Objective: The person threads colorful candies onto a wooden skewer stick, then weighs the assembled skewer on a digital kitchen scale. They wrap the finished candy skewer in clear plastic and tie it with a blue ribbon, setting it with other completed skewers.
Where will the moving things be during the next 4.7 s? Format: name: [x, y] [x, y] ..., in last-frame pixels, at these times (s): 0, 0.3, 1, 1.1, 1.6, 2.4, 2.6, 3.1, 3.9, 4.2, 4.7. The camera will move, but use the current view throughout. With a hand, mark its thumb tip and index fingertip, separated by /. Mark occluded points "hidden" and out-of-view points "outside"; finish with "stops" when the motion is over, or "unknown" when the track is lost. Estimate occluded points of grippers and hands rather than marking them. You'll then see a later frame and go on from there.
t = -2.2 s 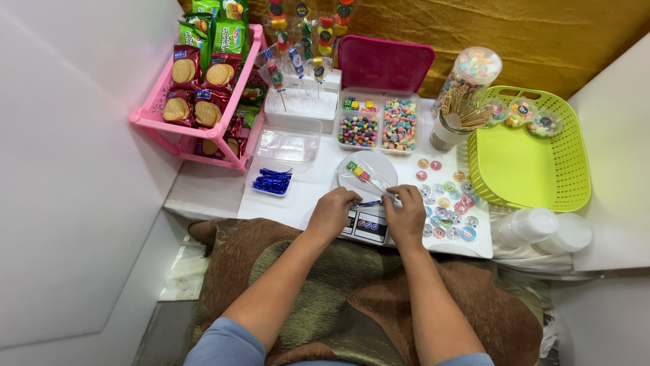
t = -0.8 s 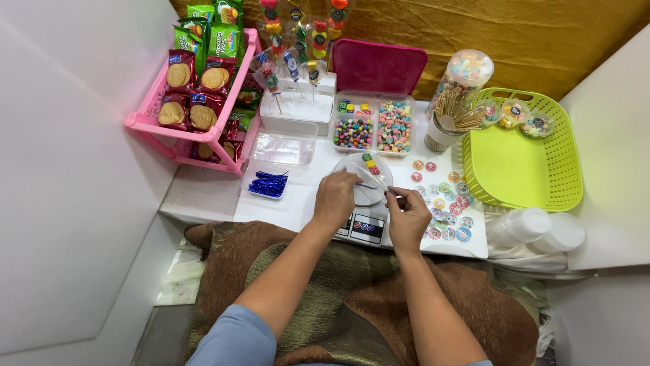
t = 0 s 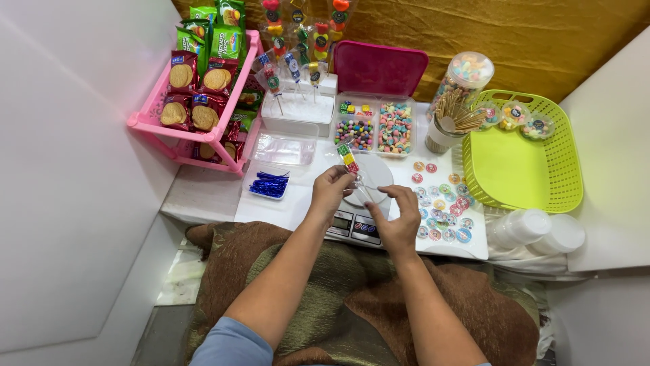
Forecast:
candy skewer in clear plastic wrap: [352, 168] [366, 180] [371, 187] [372, 187] [351, 172] [343, 170] [343, 171] [340, 170] [357, 179] [361, 181] [367, 181]
left hand: [354, 180]/[353, 173] [366, 192]/[365, 183] [373, 197]/[370, 188] [375, 197]/[371, 188] [355, 180]/[351, 174] [347, 175]/[344, 169] [350, 177]/[346, 173] [346, 176]/[342, 174] [364, 191]/[359, 183] [369, 191]/[364, 184] [371, 192]/[367, 184]
right hand: [365, 200]/[379, 189] [377, 197]/[384, 183] [374, 199]/[382, 189] [375, 198]/[382, 189] [371, 199]/[375, 187] [376, 200]/[379, 183] [378, 200]/[380, 184] [376, 200]/[377, 185] [382, 196]/[385, 176] [380, 196]/[383, 183] [382, 192]/[382, 185]

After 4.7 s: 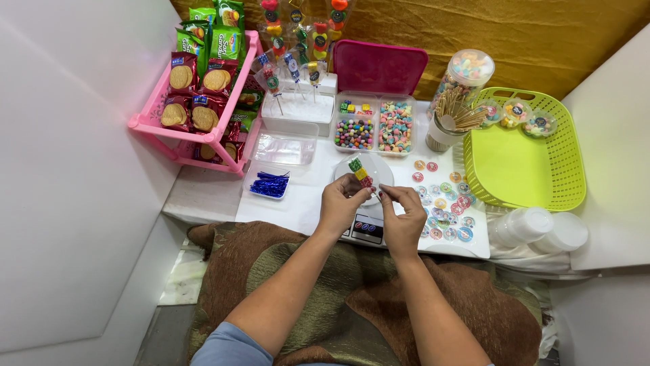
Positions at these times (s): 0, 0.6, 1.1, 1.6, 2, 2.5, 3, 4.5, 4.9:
candy skewer in clear plastic wrap: [366, 181] [362, 178] [365, 176] [372, 172] stops

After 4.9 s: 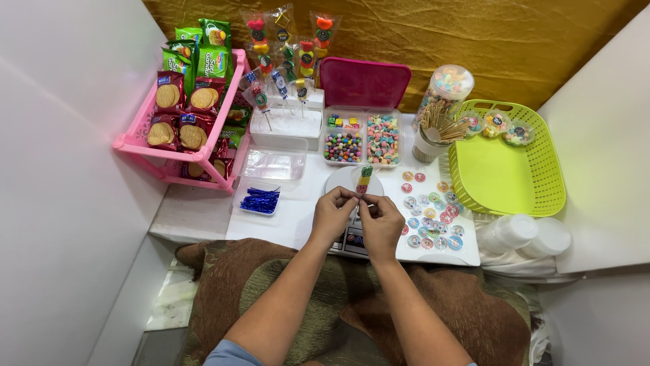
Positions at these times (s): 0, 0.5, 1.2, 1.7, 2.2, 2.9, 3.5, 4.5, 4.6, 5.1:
candy skewer in clear plastic wrap: [362, 188] [340, 179] [353, 189] [357, 187] [373, 193] [381, 219] [371, 206] [374, 193] [367, 191] [354, 181]
blue twist tie: hidden hidden [358, 200] [353, 198] [359, 204] [370, 220] [362, 212] hidden hidden [353, 190]
left hand: [355, 202]/[358, 198] [335, 193]/[336, 189] [348, 206]/[342, 190] [350, 200]/[351, 196] [355, 206]/[360, 204] [365, 227]/[369, 224] [360, 215]/[361, 212] [359, 207]/[361, 205] [358, 203]/[359, 201] [352, 193]/[352, 191]
right hand: [362, 202]/[363, 196] [348, 201]/[344, 189] [361, 204]/[361, 203] [361, 201]/[359, 203] [363, 196]/[363, 199] [411, 186]/[397, 177] [365, 212]/[366, 207] [359, 196]/[365, 201] [356, 197]/[360, 198] [354, 203]/[358, 190]

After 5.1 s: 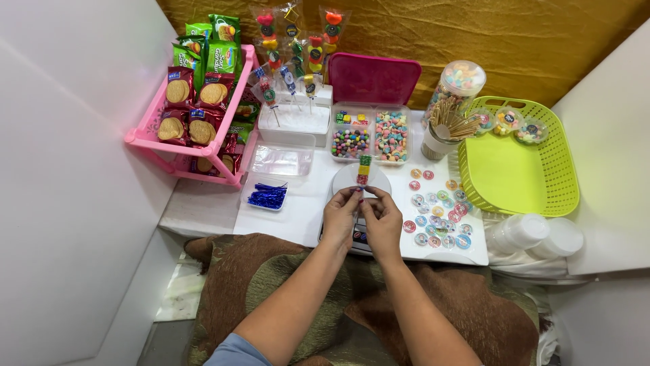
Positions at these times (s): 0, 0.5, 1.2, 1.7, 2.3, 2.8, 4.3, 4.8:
right hand: [362, 202]/[367, 188] [372, 201]/[370, 191] stops

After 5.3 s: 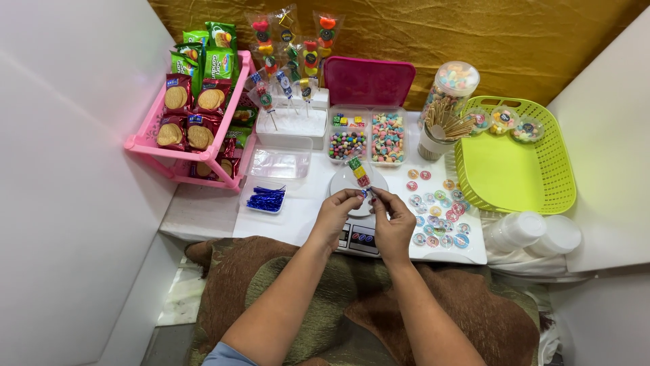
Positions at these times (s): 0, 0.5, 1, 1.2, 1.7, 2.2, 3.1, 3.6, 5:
candy skewer in clear plastic wrap: [363, 180] [361, 180] [357, 182] [357, 182] [357, 182] [354, 183] [342, 189] [339, 190] [355, 194]
blue twist tie: [367, 190] [365, 189] [361, 191] [361, 191] [362, 193] [359, 192] [348, 195] [346, 194] [353, 205]
left hand: [363, 198]/[364, 196] [363, 200]/[364, 193] [362, 197]/[358, 192] [361, 196]/[359, 193] [363, 199]/[358, 194] [359, 196]/[356, 193] [336, 180]/[333, 166] [325, 176]/[327, 171] [414, 240]/[416, 218]
right hand: [374, 199]/[372, 189] [373, 198]/[371, 189] [369, 200]/[366, 190] [369, 200]/[366, 191] [368, 200]/[365, 191] [367, 201]/[364, 192] [365, 203]/[360, 191] [370, 207]/[362, 204] [422, 202]/[426, 195]

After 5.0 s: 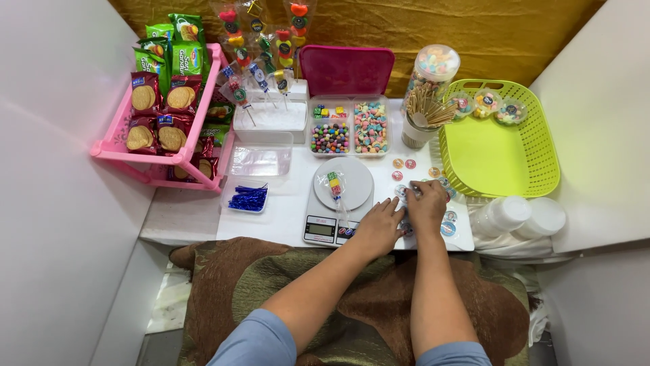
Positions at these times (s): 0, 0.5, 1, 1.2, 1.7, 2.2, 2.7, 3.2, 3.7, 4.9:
candy skewer in clear plastic wrap: [337, 193] [337, 193] [337, 193] [339, 191] [341, 187] [360, 193] [360, 194] [361, 198] [356, 196] [362, 196]
round gray sticker: [400, 190] [403, 190] [404, 187] [393, 185] [368, 188] [359, 188] [359, 188] [360, 189] [353, 187] [359, 187]
left hand: [401, 232]/[402, 209] [401, 235]/[401, 210] [364, 193]/[363, 186] [332, 185]/[320, 189] [344, 190]/[336, 181] [367, 199]/[359, 181] [363, 188]/[362, 181] [366, 187]/[365, 182] [350, 180]/[354, 183] [356, 187]/[357, 181]
right hand: [407, 193]/[411, 185] [410, 192]/[410, 189] [413, 190]/[408, 182] [400, 191]/[398, 177] [375, 191]/[373, 182] [369, 186]/[383, 173] [368, 183]/[384, 172] [366, 183]/[368, 179] [358, 186]/[360, 178] [369, 183]/[369, 177]

